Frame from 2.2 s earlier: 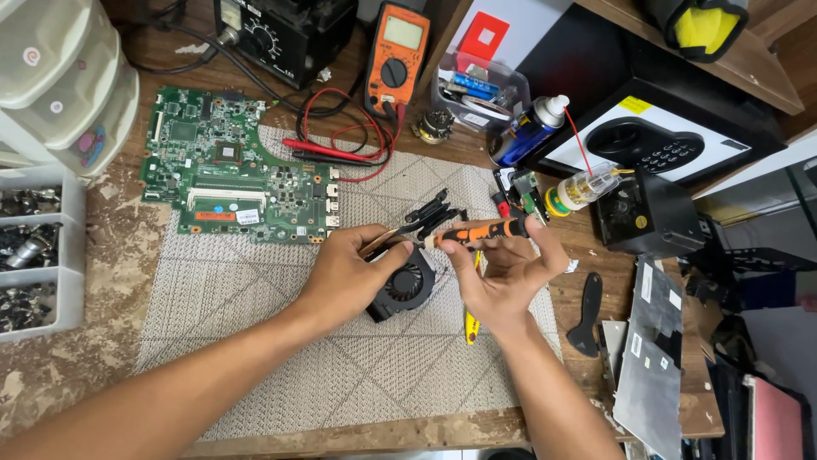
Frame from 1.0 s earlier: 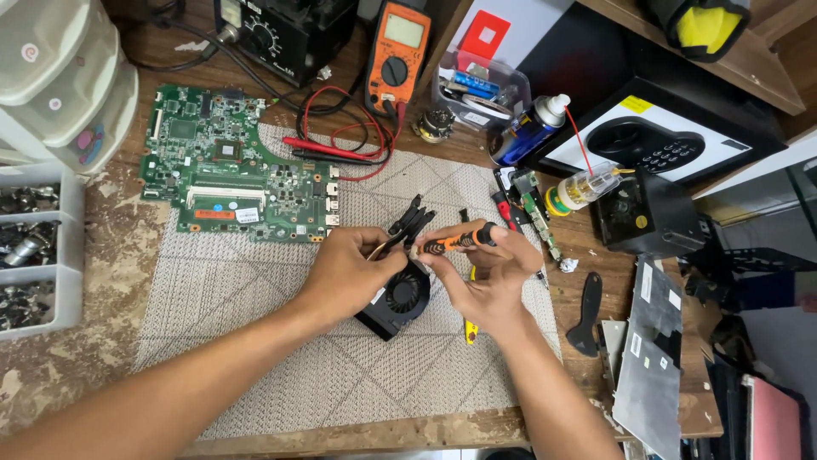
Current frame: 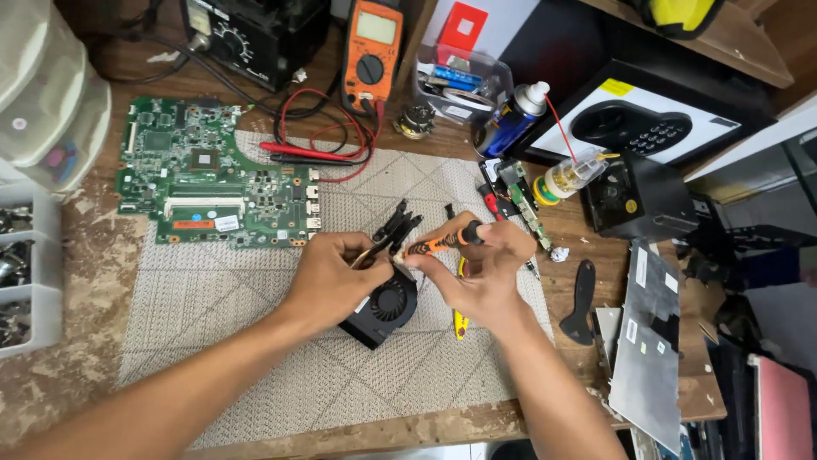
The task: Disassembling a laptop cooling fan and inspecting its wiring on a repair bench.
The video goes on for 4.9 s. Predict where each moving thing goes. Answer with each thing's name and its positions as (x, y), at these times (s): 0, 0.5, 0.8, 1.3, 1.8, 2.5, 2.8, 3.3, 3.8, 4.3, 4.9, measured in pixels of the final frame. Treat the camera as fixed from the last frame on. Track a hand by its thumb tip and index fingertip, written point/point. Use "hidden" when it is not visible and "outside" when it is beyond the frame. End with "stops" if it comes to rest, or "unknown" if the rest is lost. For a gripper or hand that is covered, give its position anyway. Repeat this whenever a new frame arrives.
black laptop cooling fan with heatsink: (384, 296) (389, 298) (390, 297) (388, 303) (388, 305) (384, 303) (381, 303) (373, 309) (375, 310) (380, 299) (380, 292)
orange and black screwdriver: (443, 241) (495, 212) (504, 312) stops
small yellow-handled brush: (461, 313) (461, 313) (461, 313) (474, 285) (467, 214) (439, 240) (447, 231) (423, 236) (424, 239) (417, 245) (424, 221)
left hand: (391, 263)/(386, 277) (392, 264)/(391, 277) (392, 263)/(389, 276) (398, 272)/(390, 279) (404, 272)/(399, 276) (389, 275)/(395, 255) (394, 278)/(403, 257) (392, 282)/(404, 252) (382, 277)/(398, 246) (386, 267)/(393, 240) (383, 260)/(393, 234)
right hand: (413, 260)/(484, 225) (484, 225)/(491, 189) (486, 250)/(488, 241) (458, 271)/(465, 270) (470, 223)/(454, 237) (425, 243)/(442, 251) (432, 235)/(455, 248) (418, 247)/(446, 252) (418, 247)/(426, 249) (414, 251)/(407, 245) (424, 228)/(418, 225)

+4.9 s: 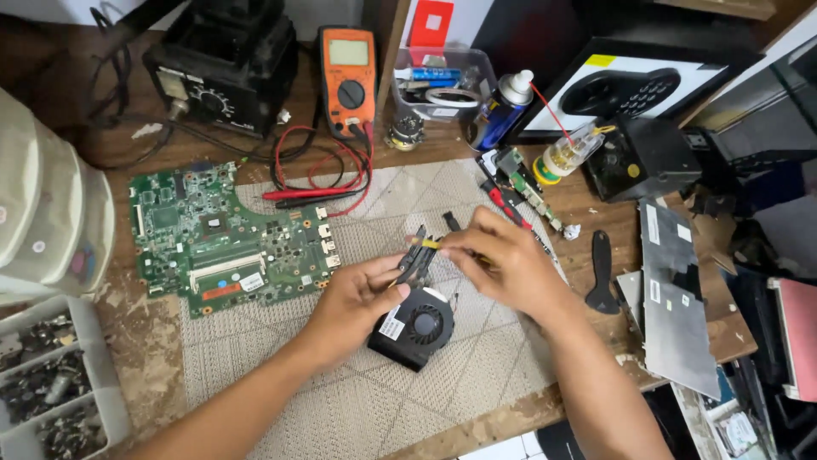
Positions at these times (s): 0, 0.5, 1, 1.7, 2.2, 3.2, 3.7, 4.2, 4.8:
black laptop cooling fan with heatsink: (417, 318) (415, 315) (398, 303) (388, 283) (411, 289) (447, 274) (437, 283) (454, 256) (442, 267)
small yellow-handled brush: (447, 247) (463, 252) (444, 243) hidden hidden (480, 253) stops
green laptop motherboard: (226, 241) (226, 241) (226, 241) (226, 241) (228, 238) (290, 300) (319, 333) (324, 338) (324, 344)
short black cable with white connector: hidden hidden hidden hidden hidden (312, 185) (353, 225) (360, 227) (358, 231)
left hand: (414, 288)/(416, 257) (409, 287)/(415, 257) (393, 271)/(395, 243) (381, 271)/(377, 221) (330, 297)/(299, 219) (399, 371)/(374, 274) (422, 407)/(391, 324) (425, 414)/(394, 320) (401, 340)/(379, 310)
right hand: (447, 251)/(441, 250) (454, 250)/(454, 253) (449, 246)/(449, 241) (420, 330)/(403, 244) (439, 331)/(412, 251) (465, 311)/(439, 226) (451, 333)/(426, 252) (457, 302)/(449, 225) (459, 319)/(432, 231)

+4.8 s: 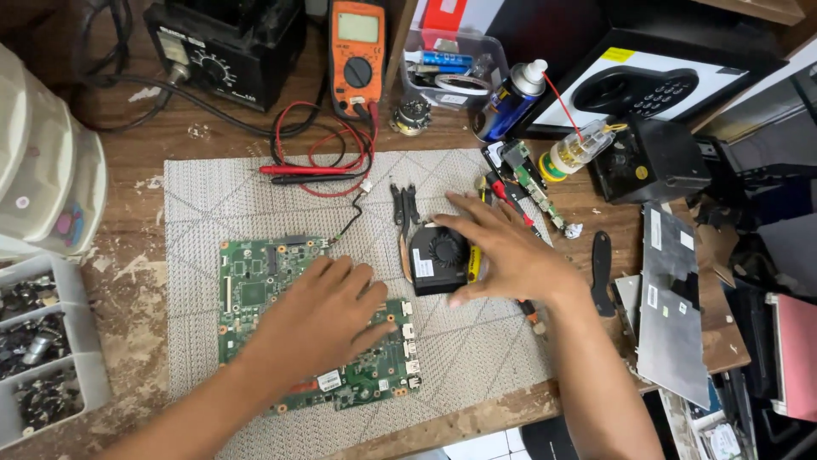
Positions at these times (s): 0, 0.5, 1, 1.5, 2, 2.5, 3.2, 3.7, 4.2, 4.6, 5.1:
green laptop motherboard: (311, 327) (311, 331) (313, 336) (321, 347) (325, 349) (328, 350) (328, 347) (319, 338) (310, 328) (309, 317) (270, 252)
short black cable with white connector: (354, 213) (355, 212) (348, 219) (355, 261) (358, 264) (361, 266) (372, 250) (367, 255) (387, 245) (404, 240) (405, 242)
left hand: (391, 327)/(369, 296) (342, 273)/(337, 249) (329, 259)/(322, 248) (346, 275)/(345, 262) (343, 282)/(344, 267) (344, 282)/(339, 268) (341, 280)/(341, 268) (330, 266)/(330, 257) (384, 346)/(367, 286) (390, 394)/(411, 304) (353, 325)/(371, 244)
right hand: (450, 311)/(430, 220) (491, 289)/(457, 205) (404, 268)/(392, 243) (368, 268)/(360, 265) (367, 266)/(364, 269) (371, 269)/(364, 271) (385, 259)/(374, 260) (379, 258)/(372, 259) (394, 252)/(388, 250) (412, 246)/(406, 240) (412, 250)/(407, 248)

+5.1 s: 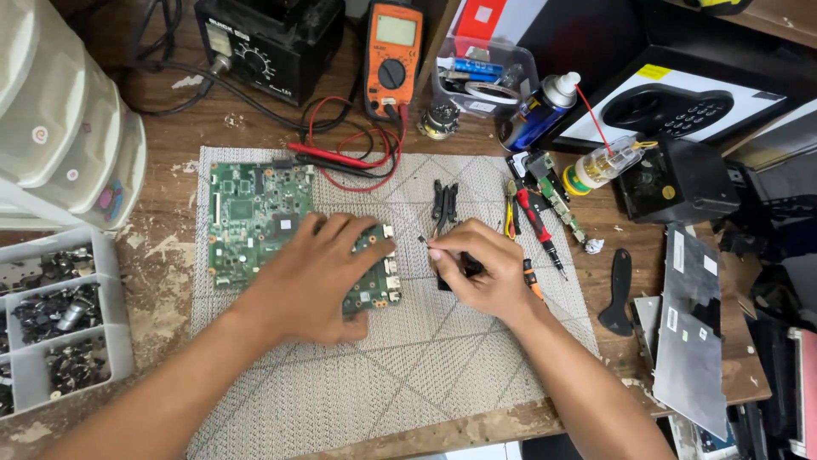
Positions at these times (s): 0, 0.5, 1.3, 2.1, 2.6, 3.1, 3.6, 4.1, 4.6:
small yellow-handled brush: (509, 217) (509, 217) (509, 217) (530, 205) (442, 255) (423, 256) (418, 253) (426, 265) (446, 243)
short black cable with white connector: (428, 243) (415, 269) (397, 316) (396, 320) (392, 316) (390, 318) (389, 311) (376, 315) (376, 309)
left hand: (369, 322)/(393, 243) (406, 295)/(415, 257) (407, 283)/(412, 276) (412, 294)/(417, 275) (404, 288)/(397, 260) (406, 286)/(390, 257) (403, 280)/(387, 255) (405, 282)/(402, 260) (402, 276)/(390, 257)
right hand: (434, 251)/(429, 249) (421, 275)/(418, 277) (494, 217)/(496, 215) (516, 229)/(512, 209) (443, 272)/(473, 290) (424, 272)/(464, 294) (425, 268)/(462, 289) (423, 276)/(453, 294) (439, 251)/(475, 280)

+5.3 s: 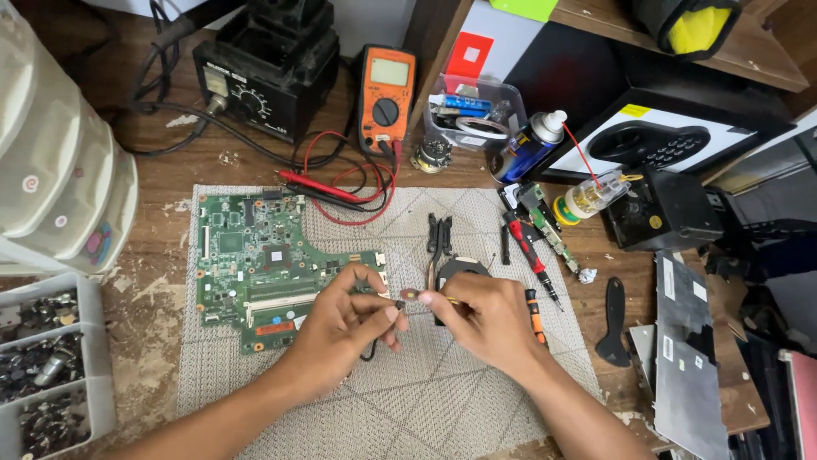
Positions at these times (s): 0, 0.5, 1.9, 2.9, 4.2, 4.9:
small yellow-handled brush: (447, 299) (455, 291) (444, 301) (423, 315) stops
short black cable with white connector: (373, 349) (376, 350) (378, 358) (395, 327) (392, 336) (379, 346)
left hand: (398, 315)/(387, 299) (401, 317)/(387, 302) (411, 337)/(389, 309) (406, 335)/(389, 298) (402, 341)/(390, 298) (401, 330)/(385, 294)
right hand: (424, 299)/(460, 327) (438, 285)/(467, 315) (429, 305)/(429, 300) (438, 313)/(412, 316) (443, 317)/(418, 319) (438, 315)/(413, 314)

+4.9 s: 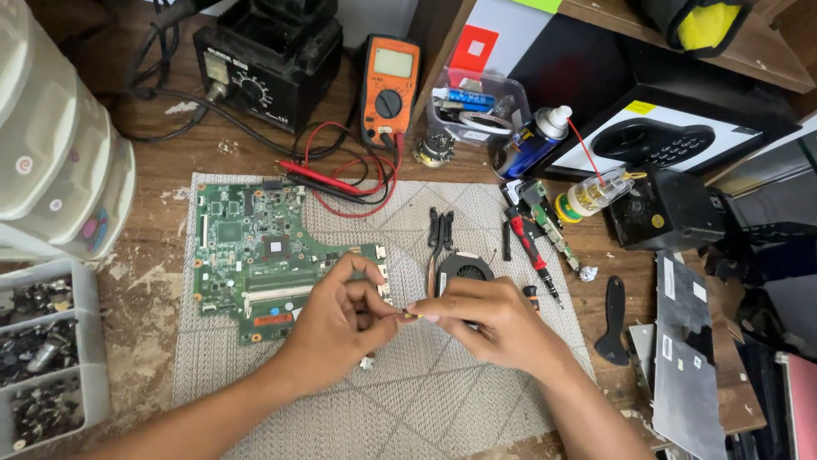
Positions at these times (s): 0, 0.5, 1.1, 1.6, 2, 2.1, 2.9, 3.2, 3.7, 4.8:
small yellow-handled brush: (424, 314) (433, 284) (465, 282) (463, 270) (465, 271) (468, 269) (476, 261) (470, 262) (485, 260) (467, 262)
short black cable with white connector: (378, 341) (390, 311) (417, 275) (418, 271) (418, 271) (417, 269) (419, 278) (420, 274) (419, 272) (401, 285)
left hand: (401, 326)/(384, 289) (408, 301)/(398, 269) (424, 279)/(436, 262) (420, 279)/(429, 265) (421, 273)/(428, 264) (421, 272)/(428, 264) (419, 279)/(428, 265) (418, 279)/(431, 266) (416, 277)/(428, 269) (418, 268)/(424, 268)
right hand: (439, 311)/(414, 309) (444, 288)/(419, 287) (449, 281)/(445, 279) (449, 269)/(444, 270) (448, 271)/(449, 271) (453, 270)/(455, 271) (458, 259)/(460, 264) (453, 260)/(453, 266) (466, 258)/(468, 265) (452, 259)/(453, 266)

